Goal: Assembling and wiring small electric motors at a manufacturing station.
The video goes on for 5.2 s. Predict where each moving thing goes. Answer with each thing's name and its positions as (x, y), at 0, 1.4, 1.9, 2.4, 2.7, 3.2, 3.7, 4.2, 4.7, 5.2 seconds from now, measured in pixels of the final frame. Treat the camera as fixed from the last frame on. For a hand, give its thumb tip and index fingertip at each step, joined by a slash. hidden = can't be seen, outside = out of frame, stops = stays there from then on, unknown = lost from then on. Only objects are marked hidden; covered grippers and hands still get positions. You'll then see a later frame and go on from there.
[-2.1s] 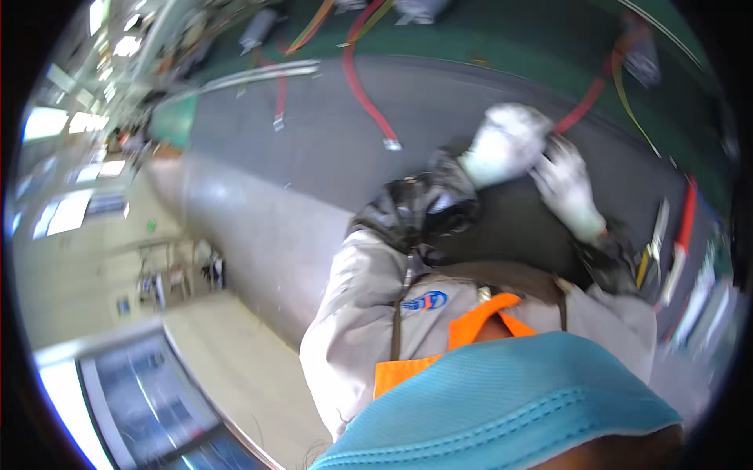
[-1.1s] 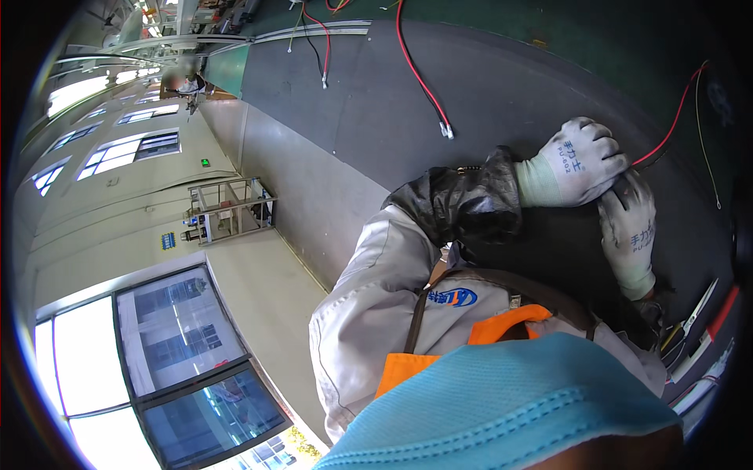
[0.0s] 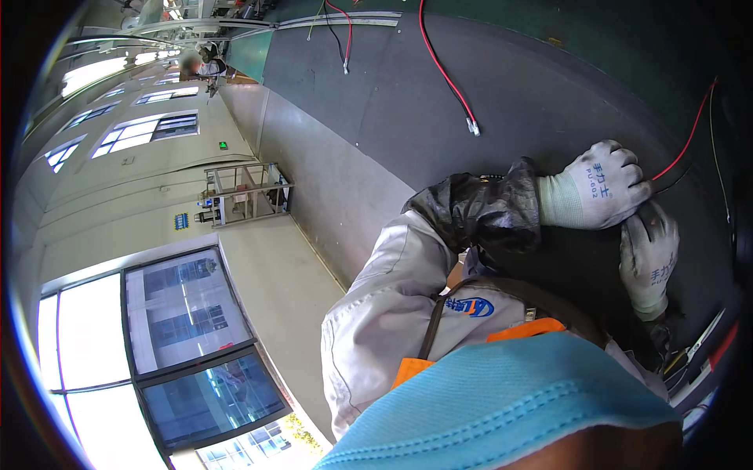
red and black motor leads: (682, 153) (619, 173) stops
left hand: (633, 209)/(641, 190) (621, 272)/(640, 266) (616, 284)/(635, 279) (616, 281)/(636, 276) (614, 277)/(627, 271) stops

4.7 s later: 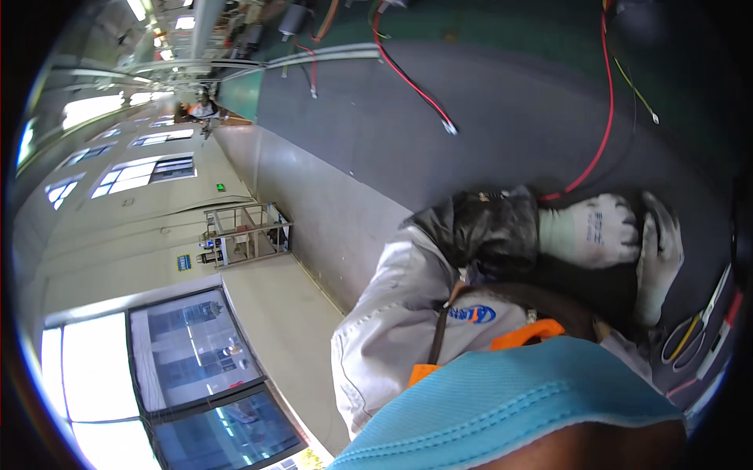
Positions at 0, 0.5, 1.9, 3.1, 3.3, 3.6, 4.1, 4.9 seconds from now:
grey cylindrical motor with wires: hidden hidden hidden hidden (717, 177) (604, 263) (605, 261) (590, 257)
left hand: (618, 267)/(629, 260) (618, 263)/(630, 255) (594, 251)/(619, 254) (608, 254)/(627, 258) (606, 217)/(625, 205) (601, 214)/(634, 179) (585, 182)/(618, 178) (610, 192)/(564, 191)

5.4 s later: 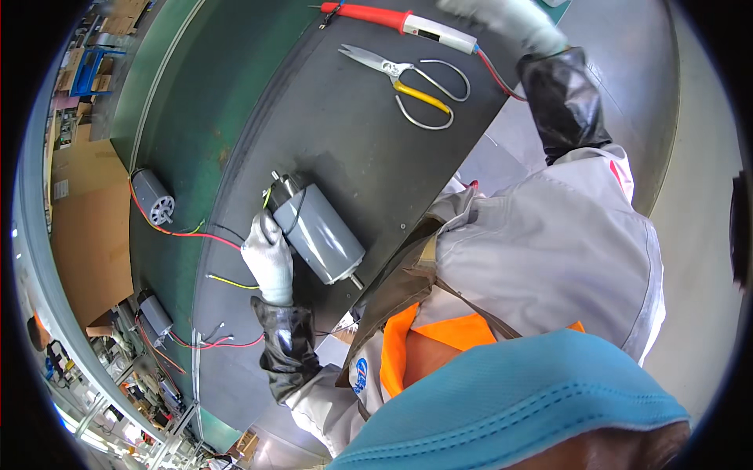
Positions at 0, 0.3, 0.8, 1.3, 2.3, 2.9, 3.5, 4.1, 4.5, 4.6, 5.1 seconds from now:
grey cylindrical motor with wires: (315, 231) (316, 229) (328, 226) (346, 213) (346, 213) (346, 213) (346, 213) (339, 200) (346, 197) stops
white cable tie: hidden hidden hidden outside (323, 144) (323, 147) (318, 160) (335, 160) (336, 161) (329, 152) (301, 135)
left hand: (268, 218)/(268, 214) (273, 221)/(268, 207) (298, 215)/(286, 198) (293, 215)/(290, 232) (302, 187)/(297, 176) (306, 186)/(308, 177) (301, 185)/(282, 165) (328, 188)/(305, 181) (333, 188)/(310, 179) (327, 187)/(306, 180) (314, 184)/(304, 182)
right hand: (454, 2)/outside outside outside outside (332, 168)/(315, 168) (316, 147)/(296, 121) (302, 149)/(296, 144) (338, 140)/(335, 140) (337, 135)/(335, 136) (327, 128)/(324, 128) (274, 115)/(266, 122)

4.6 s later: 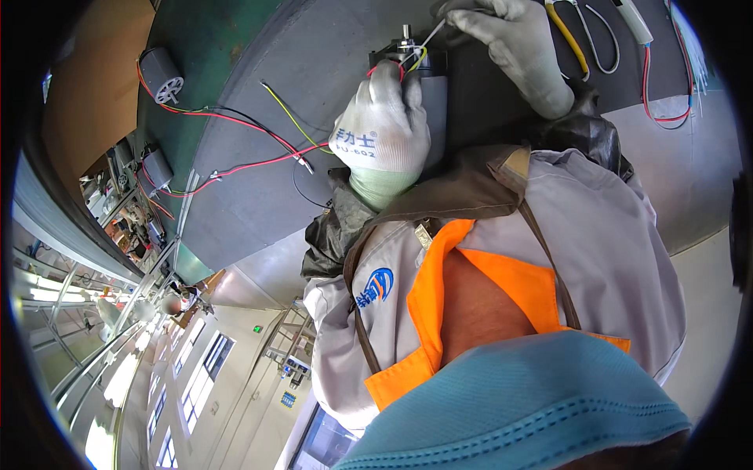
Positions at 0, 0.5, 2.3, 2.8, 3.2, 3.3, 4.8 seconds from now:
grey cylindrical motor with wires: (428, 106) (436, 108) (397, 134) stops
white cable tie: (428, 38) (412, 12) (430, 172) stops
left hand: (419, 86)/(396, 67) (405, 76)/(394, 69) (372, 121)/(356, 120) (344, 116)/(332, 123) (345, 107)/(340, 112) (341, 106)/(338, 114) (374, 71)/(375, 59)
right hand: (449, 18)/(444, 16) outside unknown

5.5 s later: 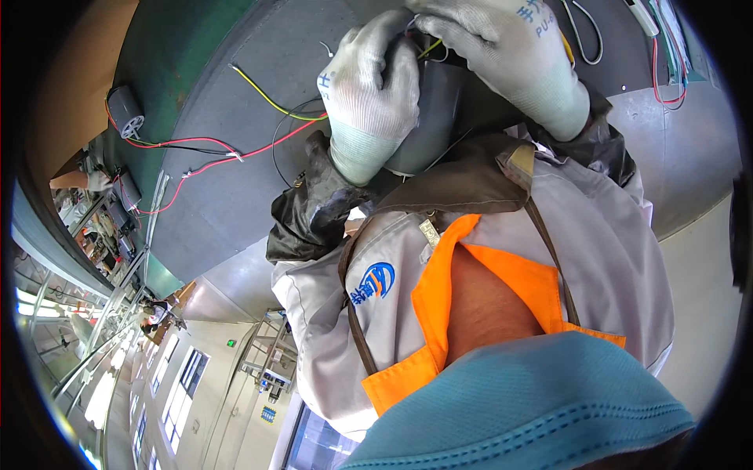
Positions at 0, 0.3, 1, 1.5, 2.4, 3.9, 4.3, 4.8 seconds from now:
grey cylindrical motor with wires: (433, 112) (439, 102) (445, 109) (461, 100) (467, 91) outside hidden hidden
yellow-handled scissors: (576, 26) (576, 26) (576, 26) (585, 25) (559, 41) outside stops
white cable tie: (416, 23) (444, 20) (471, 47) (471, 8) (492, 3) hidden hidden hidden
left hand: (409, 43)/(400, 12) (404, 53)/(388, 28) (408, 68)/(418, 52) (457, 59)/(437, 27) outside outside (276, 51)/(283, 37) (437, 155)/(449, 145)
right hand: (438, 19)/(427, 2) outside/(474, 2) (469, 2)/(461, 15) outside (563, 79)/(551, 13) outside outside (464, 53)/(453, 53)

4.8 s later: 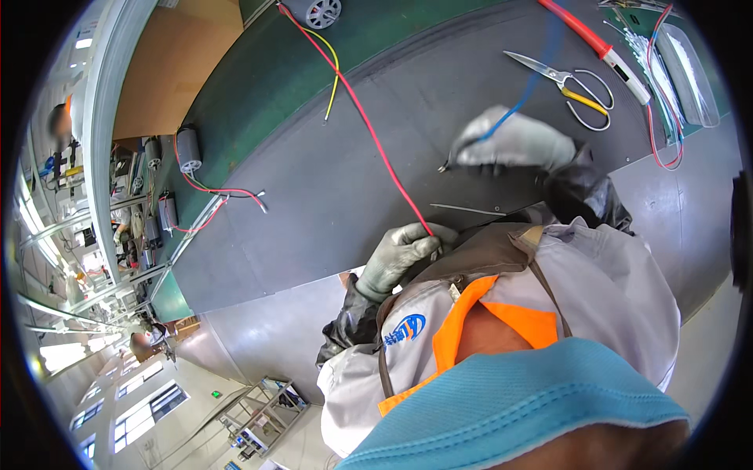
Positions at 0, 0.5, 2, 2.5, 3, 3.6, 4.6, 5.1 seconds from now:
grey cylindrical motor with wires: (313, 8) (313, 8) (265, 51) (258, 48) stops
blue test cable with clips: (506, 117) (444, 55) hidden hidden hidden hidden (492, 164) (463, 178)
left hand: (433, 239)/(447, 233) (351, 245)/(356, 240) (236, 60)/(238, 54) (248, 41)/(238, 43) (252, 66)/(263, 71) (351, 258)/(362, 244) (344, 155)/(359, 134) (351, 160)/(366, 145)
right hand: (457, 155)/(452, 156) (427, 132)/(442, 108) (293, 73)/(300, 71) (258, 136)/(266, 141) (303, 167)/(305, 154) outside (392, 163)/(370, 117) (387, 168)/(363, 128)

